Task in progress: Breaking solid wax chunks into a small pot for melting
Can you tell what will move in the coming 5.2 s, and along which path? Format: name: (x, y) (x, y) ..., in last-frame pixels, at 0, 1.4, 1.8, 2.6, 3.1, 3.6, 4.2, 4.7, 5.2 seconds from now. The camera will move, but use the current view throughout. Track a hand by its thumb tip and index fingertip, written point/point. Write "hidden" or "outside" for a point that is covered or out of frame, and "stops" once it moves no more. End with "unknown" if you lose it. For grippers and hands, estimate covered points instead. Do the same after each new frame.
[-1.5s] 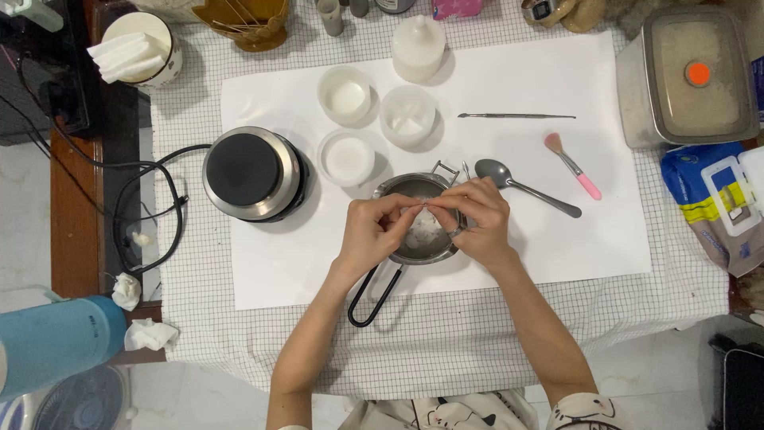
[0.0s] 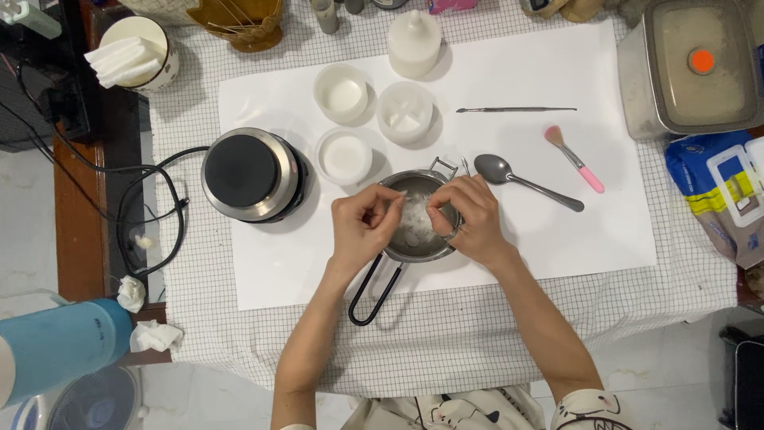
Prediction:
small translucent white wax chunk: (405, 196) (425, 205) (398, 191) (421, 207) (423, 209) (421, 210) (419, 216) (410, 222) (408, 219)
left hand: (401, 200)/(402, 197) (416, 210)/(423, 203) (387, 193)/(392, 189) (414, 212)/(418, 210) (412, 210)/(413, 207) (414, 211)/(417, 212) (408, 217)/(408, 218) (412, 239)/(429, 177) (417, 227)/(429, 180)
right hand: (425, 203)/(428, 207) (427, 202)/(430, 202) (450, 198)/(450, 205) (422, 207)/(428, 210) (429, 204)/(433, 206) (421, 208)/(425, 211) (421, 213)/(429, 217) (406, 228)/(414, 220) (410, 223)/(413, 219)

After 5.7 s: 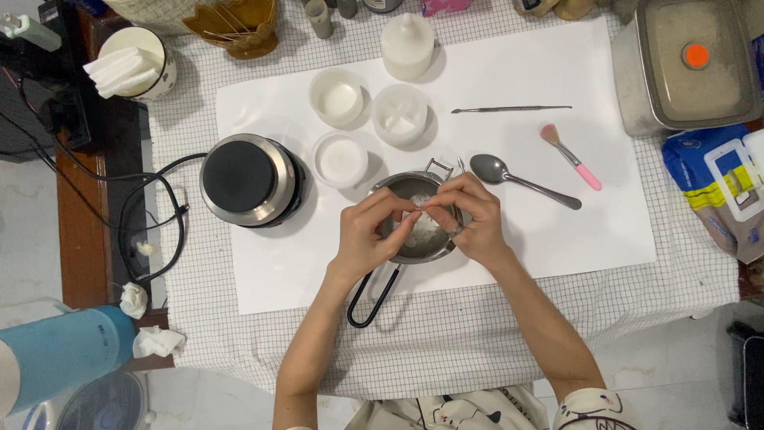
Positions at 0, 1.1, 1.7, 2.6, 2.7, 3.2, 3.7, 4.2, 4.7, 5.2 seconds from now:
left hand: (418, 212)/(419, 210) (420, 221)/(415, 210) (407, 212)/(409, 218) (418, 212)/(423, 212) (416, 213)/(420, 213) (411, 215)/(406, 225) (412, 219)/(406, 227) (414, 220)/(417, 221) (403, 212)/(387, 236) (375, 215)/(390, 198)
right hand: (426, 204)/(425, 204) (428, 208)/(433, 207) (441, 195)/(443, 206) (422, 210)/(428, 206) (422, 208)/(426, 207) (425, 210)/(429, 214) (432, 209)/(435, 217) (422, 215)/(427, 218) (414, 223)/(437, 224) (411, 213)/(422, 217)

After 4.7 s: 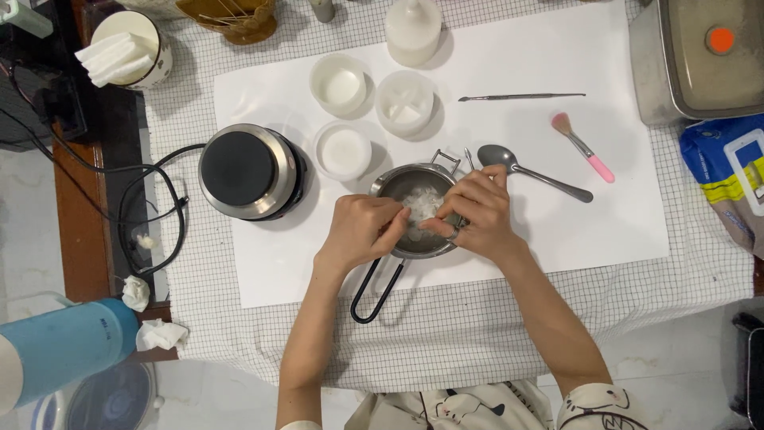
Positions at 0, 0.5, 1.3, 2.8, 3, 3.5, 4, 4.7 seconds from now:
small translucent white wax chunk: (413, 215) (417, 216) (397, 207) (433, 206) (430, 206) (431, 204) (426, 197) (432, 195)
left hand: (406, 207)/(390, 231) (377, 210)/(393, 192) (393, 201)/(409, 154) (434, 215)/(435, 200) (433, 214)/(433, 202) (424, 208)/(430, 210) (417, 205)/(421, 200) (421, 206)/(425, 204)
right hand: (418, 219)/(441, 219) (414, 208)/(426, 212) (392, 213)/(402, 198) (435, 200)/(438, 202) (433, 200)/(438, 199) (442, 194)/(443, 202) (423, 206)/(436, 195) (430, 202)/(438, 196)

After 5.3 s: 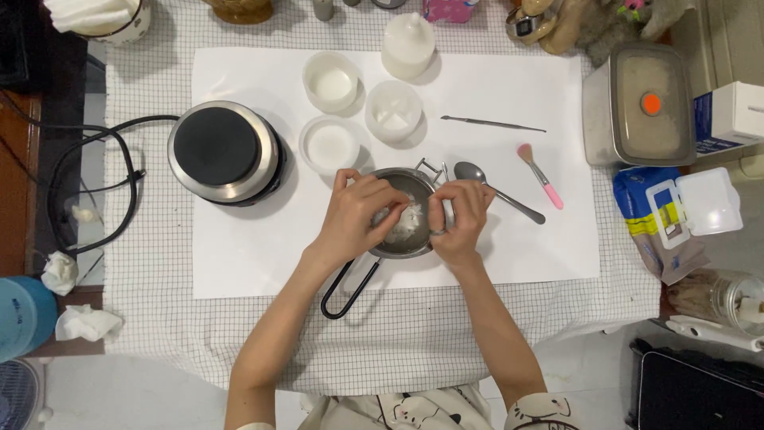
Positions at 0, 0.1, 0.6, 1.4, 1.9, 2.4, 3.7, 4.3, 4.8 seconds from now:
right hand: (432, 195)/(432, 202) (452, 190)/(452, 198) (419, 212)/(415, 210) (415, 205)/(421, 206) (413, 216)/(420, 216) (416, 208)/(420, 208) (421, 204)/(420, 208) (418, 209)/(420, 212) (414, 211)/(419, 213)

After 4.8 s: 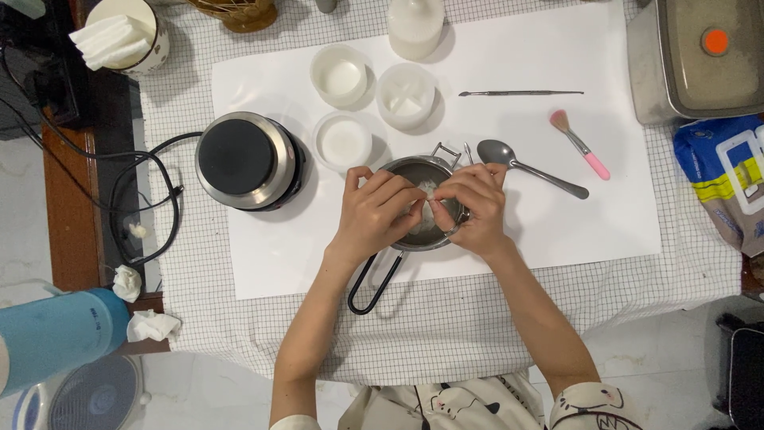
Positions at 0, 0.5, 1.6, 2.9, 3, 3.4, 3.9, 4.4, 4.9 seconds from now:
small translucent white wax chunk: (429, 196) (425, 194) (405, 189) (418, 187) (419, 189) (426, 192) (427, 197) (433, 197) (424, 196)
left hand: (420, 197)/(421, 198) (416, 193)/(421, 195) (398, 183)/(406, 190) (411, 189)/(414, 193) (412, 188)/(414, 193) (422, 192)/(424, 198) (424, 197)/(423, 203) (407, 187)/(404, 195) (423, 196)/(417, 204)
right hand: (427, 198)/(433, 200) (426, 199)/(432, 196) (430, 203)/(433, 207) (438, 196)/(439, 202) (427, 201)/(434, 202) (429, 196)/(431, 193) (429, 200)/(433, 203) (428, 199)/(437, 194) (445, 187)/(446, 191)

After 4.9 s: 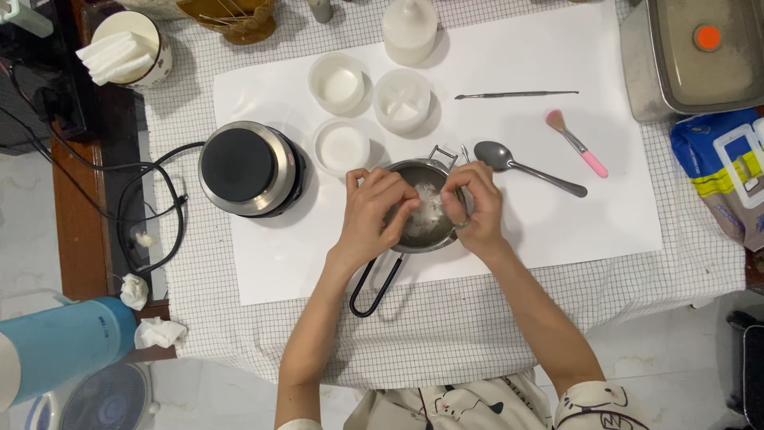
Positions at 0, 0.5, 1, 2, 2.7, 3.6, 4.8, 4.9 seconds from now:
left hand: (420, 198)/(415, 207) (417, 197)/(420, 201) (423, 199)/(421, 205) (420, 191)/(422, 192) (429, 202)/(430, 193) (409, 199)/(411, 198) (408, 198)/(406, 199) (416, 201)/(414, 202)
right hand: (442, 189)/(443, 192) (428, 200)/(433, 190) (424, 202)/(428, 205) (426, 207)/(433, 206) (430, 195)/(436, 192) (427, 203)/(432, 205) (424, 203)/(432, 191) (417, 202)/(423, 195)

